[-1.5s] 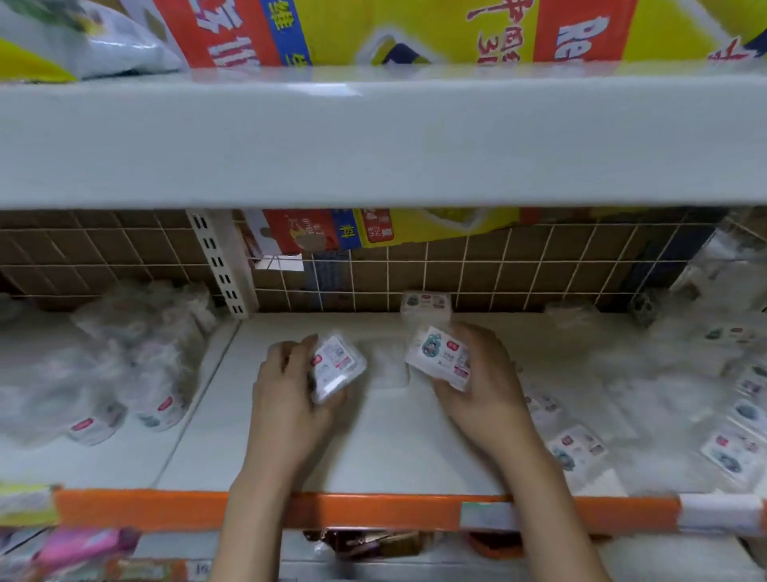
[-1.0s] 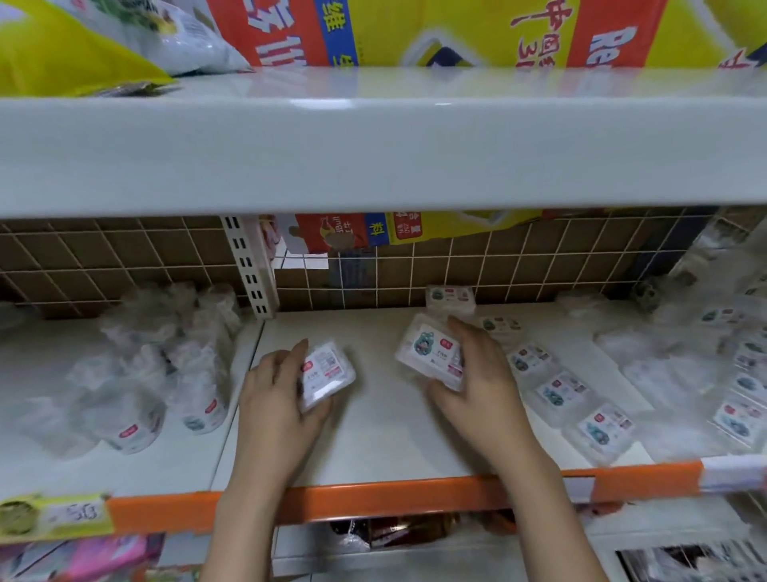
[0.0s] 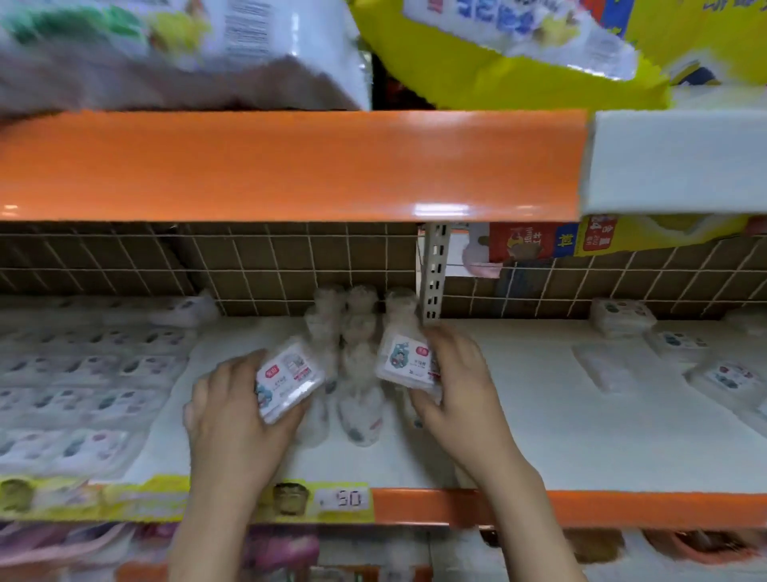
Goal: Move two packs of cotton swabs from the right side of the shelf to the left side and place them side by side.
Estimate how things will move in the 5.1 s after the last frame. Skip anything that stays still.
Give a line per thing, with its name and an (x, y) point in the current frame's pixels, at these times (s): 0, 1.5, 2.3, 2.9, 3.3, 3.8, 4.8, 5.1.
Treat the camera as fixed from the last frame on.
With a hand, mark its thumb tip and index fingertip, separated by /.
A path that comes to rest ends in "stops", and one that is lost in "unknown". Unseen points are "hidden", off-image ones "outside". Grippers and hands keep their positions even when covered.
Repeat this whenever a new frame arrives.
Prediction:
clear box of cotton swabs: (288, 379) (58, 383) outside outside outside stops
clear box of cotton swabs: (409, 359) (142, 356) (78, 350) (28, 364) (6, 360) outside (4, 332) (4, 332)
left hand: (306, 400)/(269, 358) (50, 402)/(46, 349) outside outside outside outside outside (32, 382)/(56, 385)
right hand: (416, 385)/(417, 327) (133, 386)/(150, 331) (68, 379)/(84, 326) (11, 395)/(32, 341) outside/(8, 338) outside (66, 395)/(93, 371) (135, 394)/(166, 377)

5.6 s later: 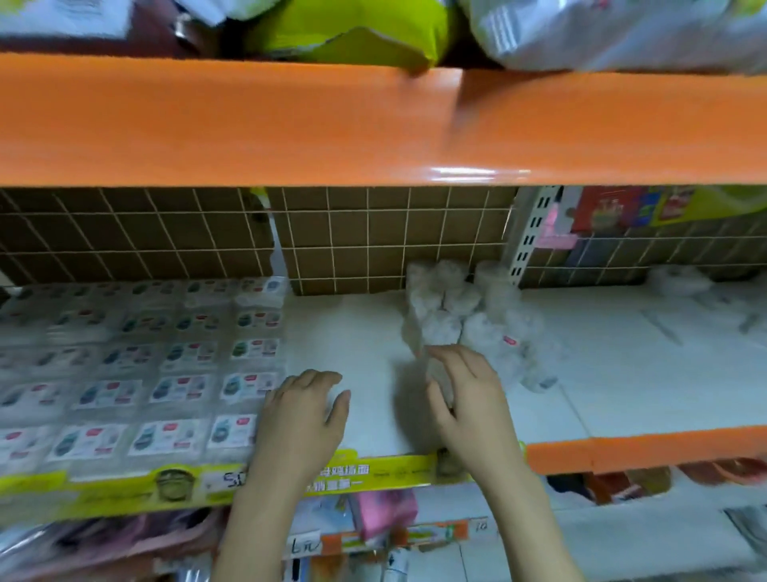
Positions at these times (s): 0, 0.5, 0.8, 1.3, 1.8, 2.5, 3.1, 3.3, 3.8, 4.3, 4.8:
clear box of cotton swabs: (678, 278) (678, 278) (678, 278) (678, 278) (678, 278) (678, 278) (685, 278) (674, 280) (679, 297) (706, 328) (739, 339)
clear box of cotton swabs: (725, 302) (725, 302) (725, 302) (725, 302) (725, 302) (725, 302) (725, 302) (725, 302) (725, 302) (701, 304) (741, 290)
left hand: (346, 395)/(337, 392) (364, 377)/(354, 374) (432, 343)/(412, 335) (623, 358)/(585, 348) (640, 345)/(601, 340) outside (693, 300)/(689, 257) (681, 301)/(675, 261) (697, 317)/(670, 281) (744, 351)/(695, 318) outside/(732, 317)
right hand: (433, 376)/(425, 351) (485, 369)/(477, 343) (596, 347)/(580, 326) (701, 370)/(682, 351) (730, 364)/(717, 341) outside outside outside outside (721, 325)/(696, 293) (759, 310)/(745, 279)

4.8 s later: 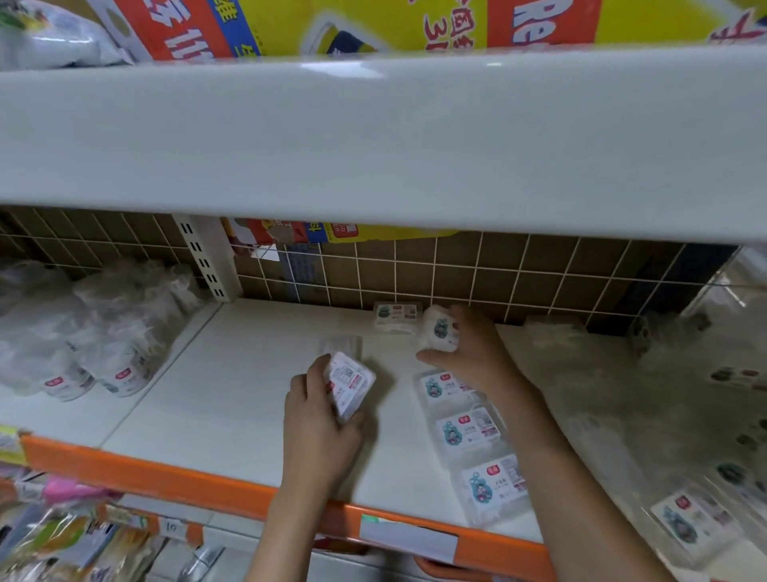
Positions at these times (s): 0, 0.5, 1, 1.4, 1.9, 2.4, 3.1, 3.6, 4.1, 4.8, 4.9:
clear box of cotton swabs: (348, 384) (288, 360) (140, 341) (129, 348) (27, 329) outside outside outside outside stops
clear box of cotton swabs: (441, 330) (395, 375) (264, 371) (265, 387) (186, 346) (8, 323) outside outside outside outside outside
left hand: (359, 416)/(329, 355) (290, 389)/(274, 333) (120, 372)/(135, 321) (106, 378)/(124, 325) (3, 353)/(38, 304) outside outside outside outside outside outside
right hand: (417, 356)/(441, 317) (358, 386)/(399, 336) (227, 389)/(256, 345) (231, 405)/(260, 355) (136, 359)/(180, 315) outside/(2, 292) outside outside outside outside outside

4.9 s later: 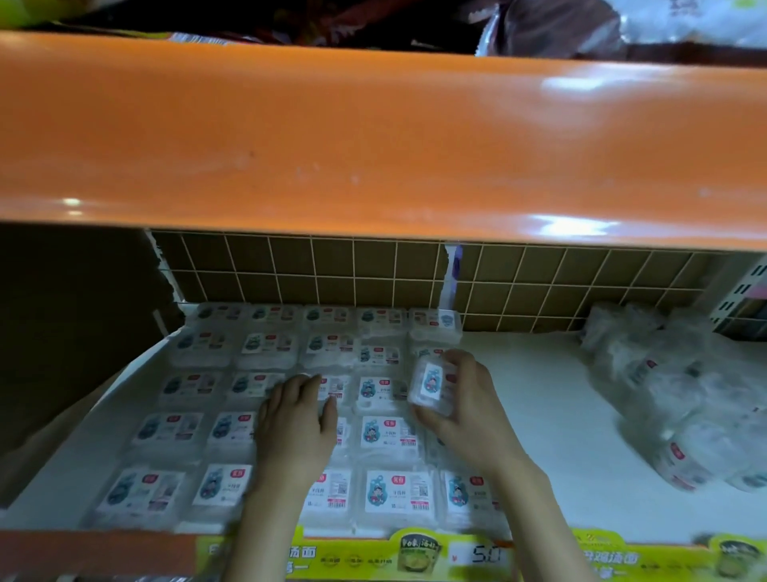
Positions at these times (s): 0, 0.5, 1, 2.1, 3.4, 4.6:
clear box of cotton swabs: (434, 383) (378, 344) (380, 348) (380, 348) hidden hidden
left hand: (331, 404)/(317, 395) (329, 402)/(316, 407) (330, 404)/(319, 405) outside/(693, 453) outside outside
right hand: (411, 404)/(437, 351) (375, 364)/(369, 343) (396, 368)/(392, 347) outside outside outside

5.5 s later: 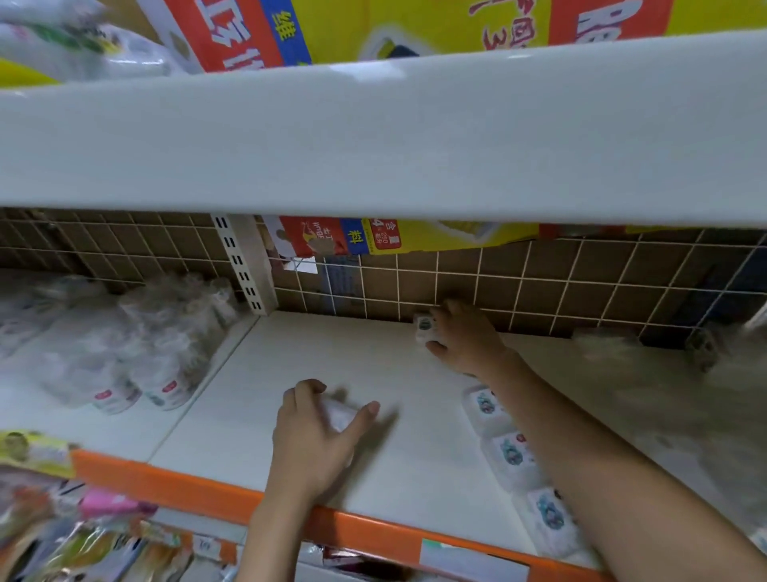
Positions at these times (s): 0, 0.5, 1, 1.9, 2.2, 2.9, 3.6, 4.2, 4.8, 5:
clear box of cotton swabs: (339, 416) (326, 397) (306, 393) (250, 410) (166, 378) outside outside outside outside outside
clear box of cotton swabs: (431, 328) (432, 335) (419, 344) (353, 406) (290, 386) (93, 329) (38, 322) outside (20, 300) (24, 299)
left hand: (374, 408)/(327, 382) (367, 386)/(310, 355) (340, 437)/(303, 359) (262, 426)/(222, 415) (185, 386)/(167, 357) outside outside/(5, 321) outside outside outside
right hand: (426, 338)/(433, 310) (425, 346)/(442, 312) (400, 363)/(427, 328) (329, 425)/(366, 367) (258, 408)/(307, 351) (63, 348)/(104, 302) (16, 344)/(49, 296) outside (9, 310)/(34, 274) (12, 311)/(39, 280)

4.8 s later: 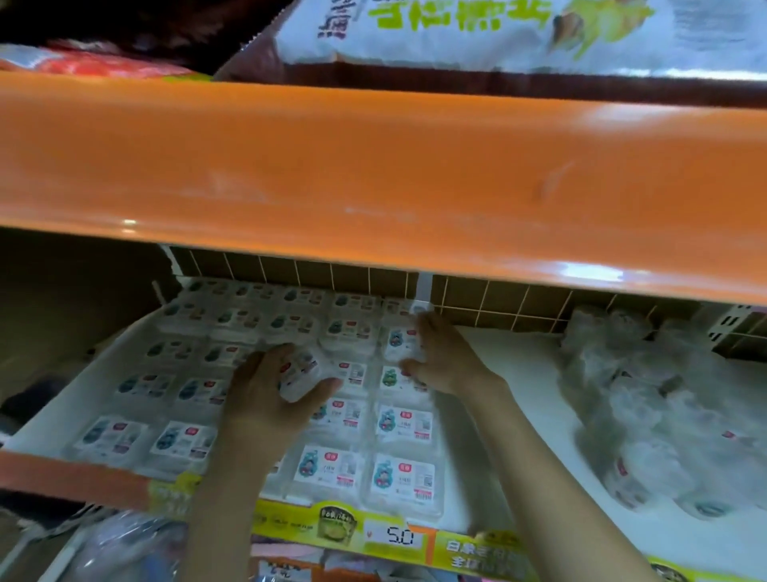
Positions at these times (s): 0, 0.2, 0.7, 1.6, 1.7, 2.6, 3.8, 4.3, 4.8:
clear box of cotton swabs: (301, 372) (304, 369) (240, 366) (161, 348) (163, 345) (163, 345) hidden hidden hidden
left hand: (346, 382)/(298, 348) (335, 378)/(295, 336) (268, 385)/(246, 338) (191, 358)/(191, 317) (195, 360)/(195, 316) (327, 389)/(321, 354) (583, 452)/(525, 411) outside outside
right hand: (400, 358)/(407, 306) (396, 357)/(402, 313) (322, 369)/(337, 333) (289, 361)/(325, 336) (290, 361)/(325, 336) (376, 389)/(396, 357) (701, 472)/(682, 430) outside outside

